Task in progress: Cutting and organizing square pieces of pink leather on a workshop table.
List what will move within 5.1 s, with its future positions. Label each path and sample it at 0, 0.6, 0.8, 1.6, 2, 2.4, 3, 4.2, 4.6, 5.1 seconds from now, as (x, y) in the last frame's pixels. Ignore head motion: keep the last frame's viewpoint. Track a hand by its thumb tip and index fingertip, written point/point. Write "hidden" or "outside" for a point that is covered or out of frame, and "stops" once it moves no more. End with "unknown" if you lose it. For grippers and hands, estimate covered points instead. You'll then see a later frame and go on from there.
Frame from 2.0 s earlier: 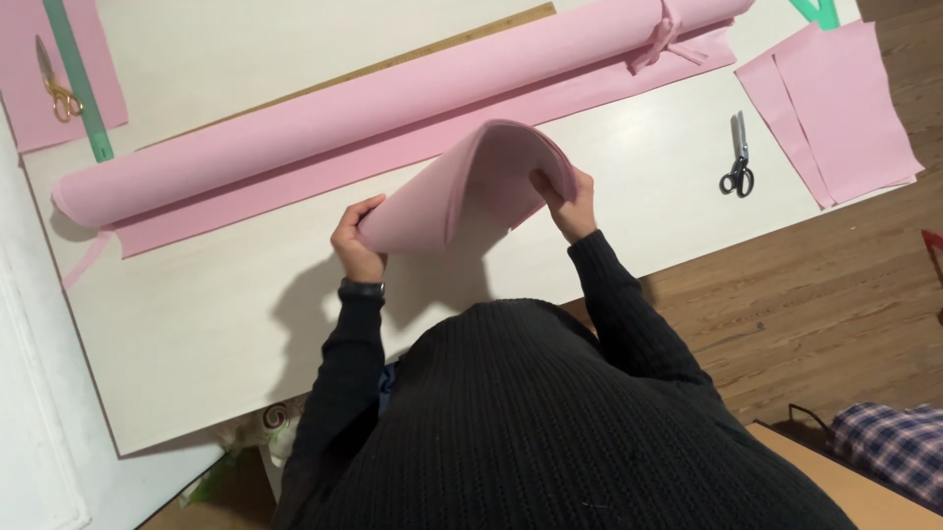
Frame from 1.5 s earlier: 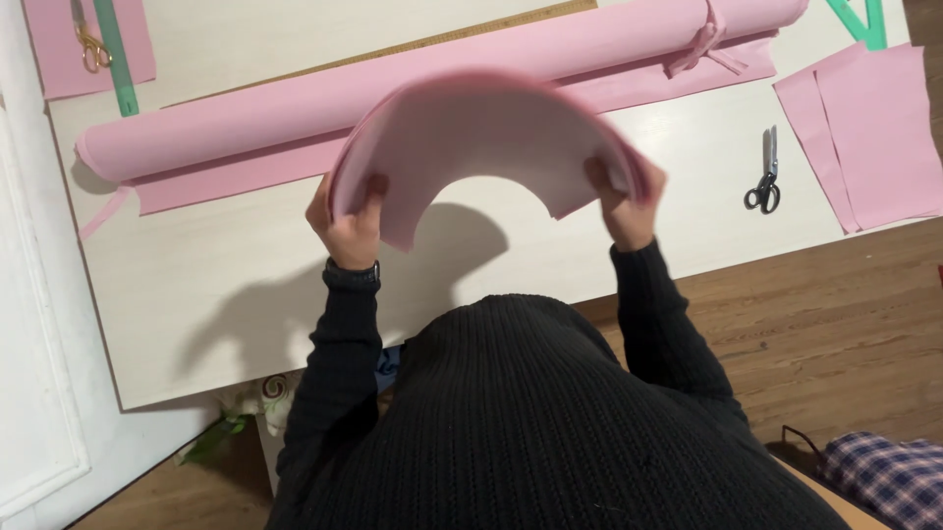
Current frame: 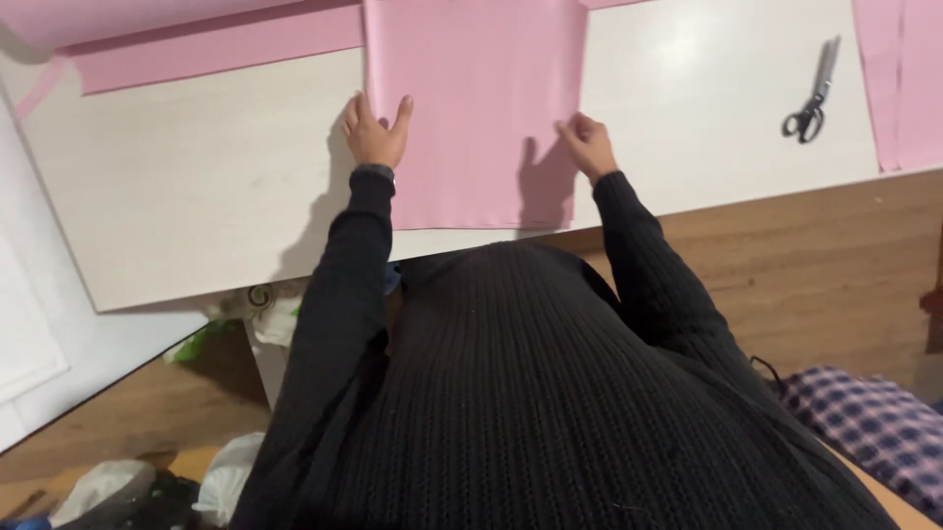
stack of pink leather squares: (474, 103) (462, 113) (462, 109) (475, 113) (491, 123) (493, 117) (459, 121) (425, 155) (431, 152) (411, 138)
left hand: (413, 104)/(357, 91) (408, 174)/(356, 158) (400, 174)/(352, 157) (417, 172)/(367, 154) (387, 154)/(399, 161) (398, 127)/(391, 109) unknown
right hand: (561, 121)/(571, 125) (536, 176)/(559, 165) (543, 164)/(557, 171) (556, 151)/(580, 156) (578, 149)/(586, 140) (579, 158)/(599, 146) (541, 78)/(557, 66) (515, 83)/(537, 96) (503, 69)/(521, 91) (509, 183)/(507, 205)

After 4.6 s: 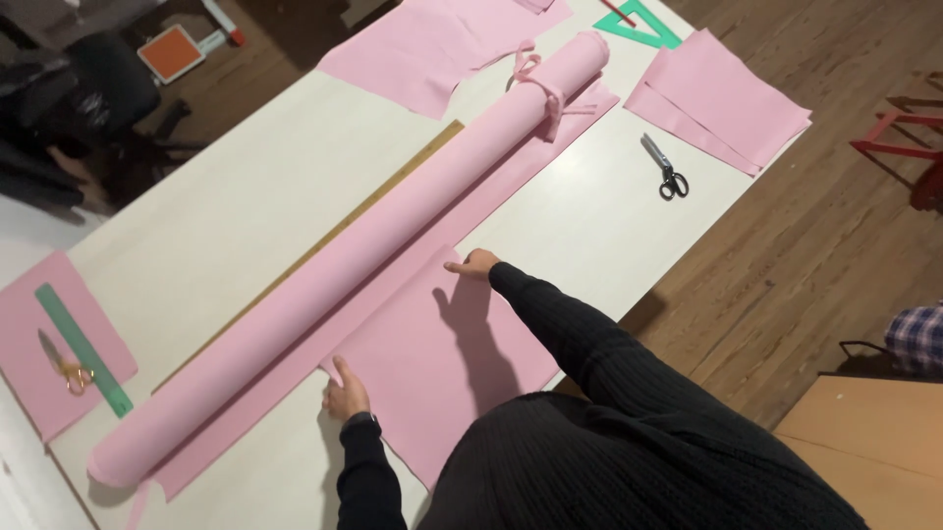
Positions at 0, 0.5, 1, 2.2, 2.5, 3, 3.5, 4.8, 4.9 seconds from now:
stack of pink leather squares: (439, 358) (418, 363) (414, 359) (414, 347) (414, 347) (414, 347) (414, 347) (439, 363) (444, 363)
left hand: (339, 359)/(327, 379) (382, 320)/(359, 302) (375, 318)/(348, 299) (376, 312)/(335, 302) (377, 314)/(336, 302) (375, 315)/(337, 309) (376, 314)/(339, 307) (387, 342)/(371, 347) (389, 349)/(373, 351)
right hand: (447, 267)/(470, 268) (510, 337)/(521, 352) (468, 398)/(476, 405) (606, 491)/(605, 504) (562, 456)/(567, 461) (556, 429)/(553, 433) (534, 444)/(539, 450) (508, 356)/(508, 359) (509, 357)/(512, 359)

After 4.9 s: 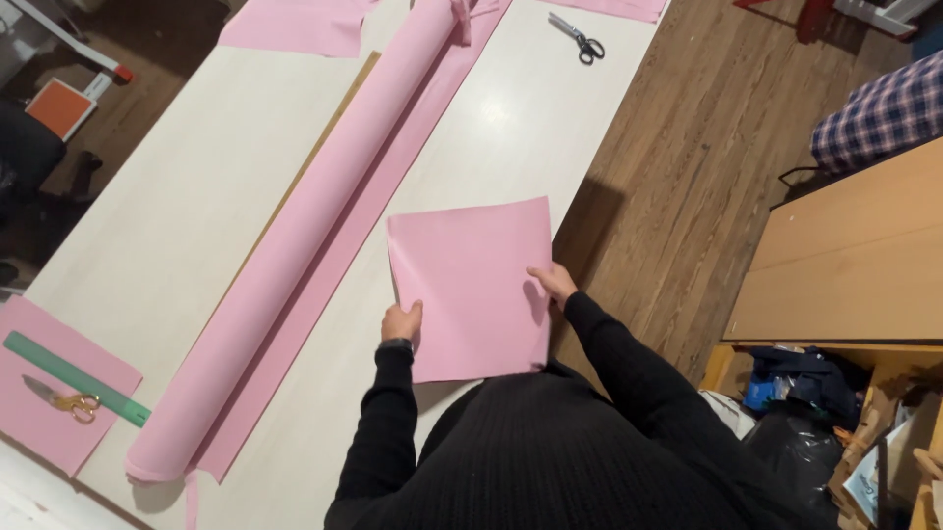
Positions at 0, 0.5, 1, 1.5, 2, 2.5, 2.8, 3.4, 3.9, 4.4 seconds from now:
stack of pink leather squares: (473, 289) (450, 213) (457, 206) (459, 197) (460, 296) (451, 301) stops
left hand: (417, 297)/(400, 307) (393, 250)/(387, 245) (391, 263)/(383, 255) (375, 224)/(372, 231) (401, 294)/(395, 297) (393, 298)/(389, 303) stops
right hand: (529, 268)/(531, 272) (526, 230)/(521, 211) (519, 215)/(515, 216) (535, 172)/(527, 170) (526, 274)/(522, 276) (523, 351)/(524, 355) (520, 327)/(516, 337) (519, 321)/(521, 326) (519, 322)/(517, 322) (523, 318)/(522, 315)

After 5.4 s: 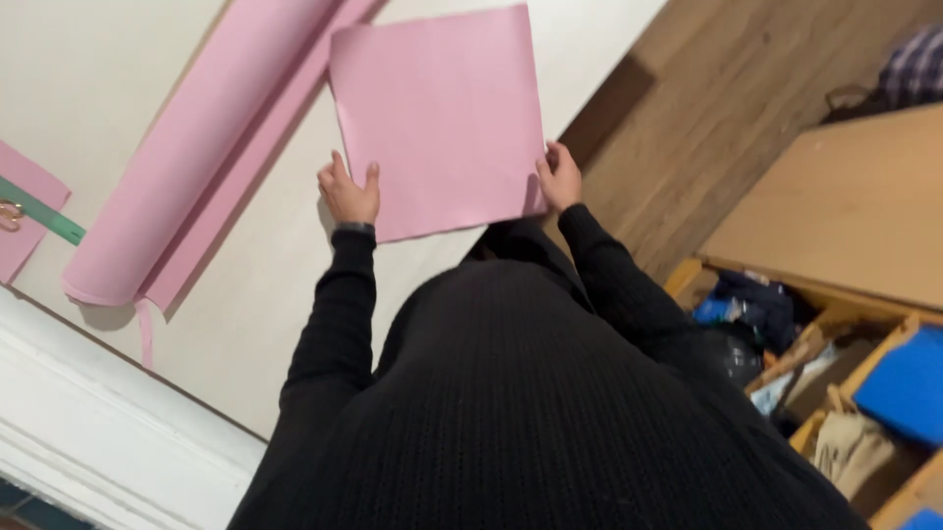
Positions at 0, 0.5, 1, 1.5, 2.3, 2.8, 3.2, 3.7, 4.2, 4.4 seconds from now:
stack of pink leather squares: (439, 121) (436, 110) (450, 115) (477, 134) (463, 119) (457, 123) (469, 117) (444, 51) (450, 88) (456, 89)
left hand: (375, 170)/(332, 154) (379, 140)/(336, 132) (388, 147)/(341, 130) (394, 139)/(356, 105) (406, 103)/(378, 62) (410, 109)/(369, 76) (376, 73)/(362, 67) (439, 91)/(444, 63) (412, 163)/(421, 148) (405, 169)/(415, 155)
right hand: (537, 161)/(546, 149) (532, 144)/(538, 137) (539, 143)/(554, 132) (530, 202)/(522, 199) (495, 208)/(495, 222) (498, 208)/(501, 224) (499, 192)/(504, 204) (574, 97)/(516, 101) (559, 137)/(557, 137) (553, 132)/(539, 135)

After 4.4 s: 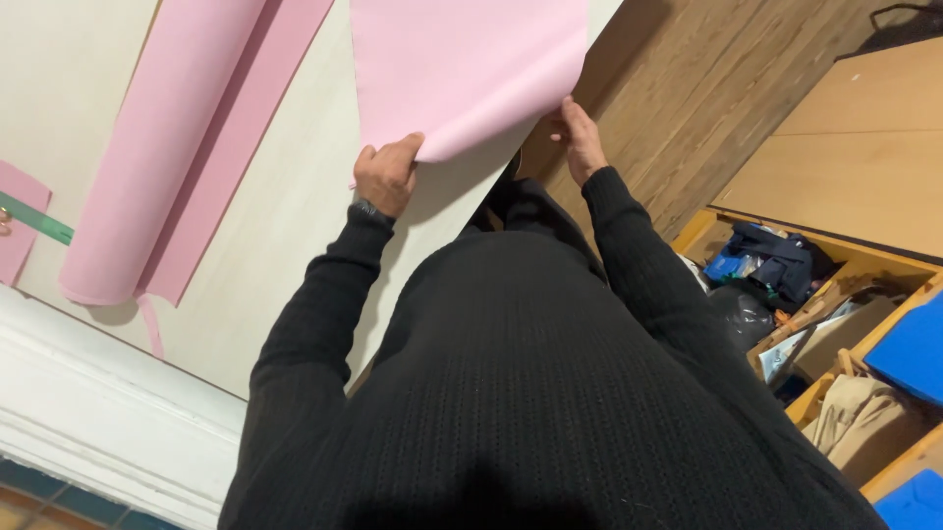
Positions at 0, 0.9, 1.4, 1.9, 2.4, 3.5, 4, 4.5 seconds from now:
stack of pink leather squares: (460, 59) (463, 97) (447, 105) (451, 118) (452, 125) (443, 97) (437, 88) (444, 108)
left hand: (407, 152)/(417, 137) (398, 172)/(396, 175) (416, 197)/(414, 201) (400, 200)/(388, 205) (403, 204)/(386, 210) (385, 177)/(357, 162) (385, 148)/(344, 136) (391, 164)/(353, 158)
right hand: (567, 103)/(551, 105) (485, 191)/(477, 195) (564, 117)/(552, 117) (556, 147)/(552, 150) (550, 162)/(546, 161) (554, 137)/(559, 119) (541, 125)/(544, 111) (536, 161)/(528, 155)

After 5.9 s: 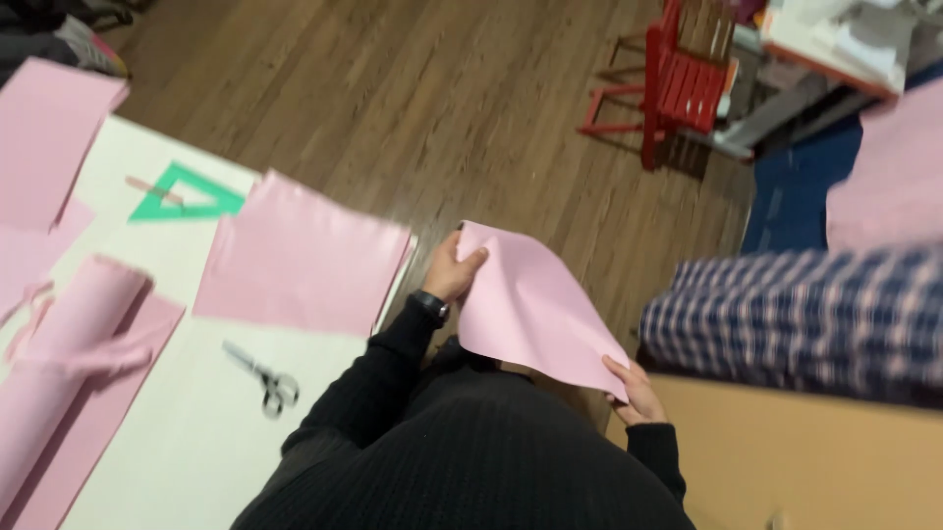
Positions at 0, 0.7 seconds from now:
stack of pink leather squares: (533, 309) (529, 12)
left hand: (483, 251)/(475, 236) outside
right hand: (609, 359)/(601, 355) (577, 95)/(592, 47)

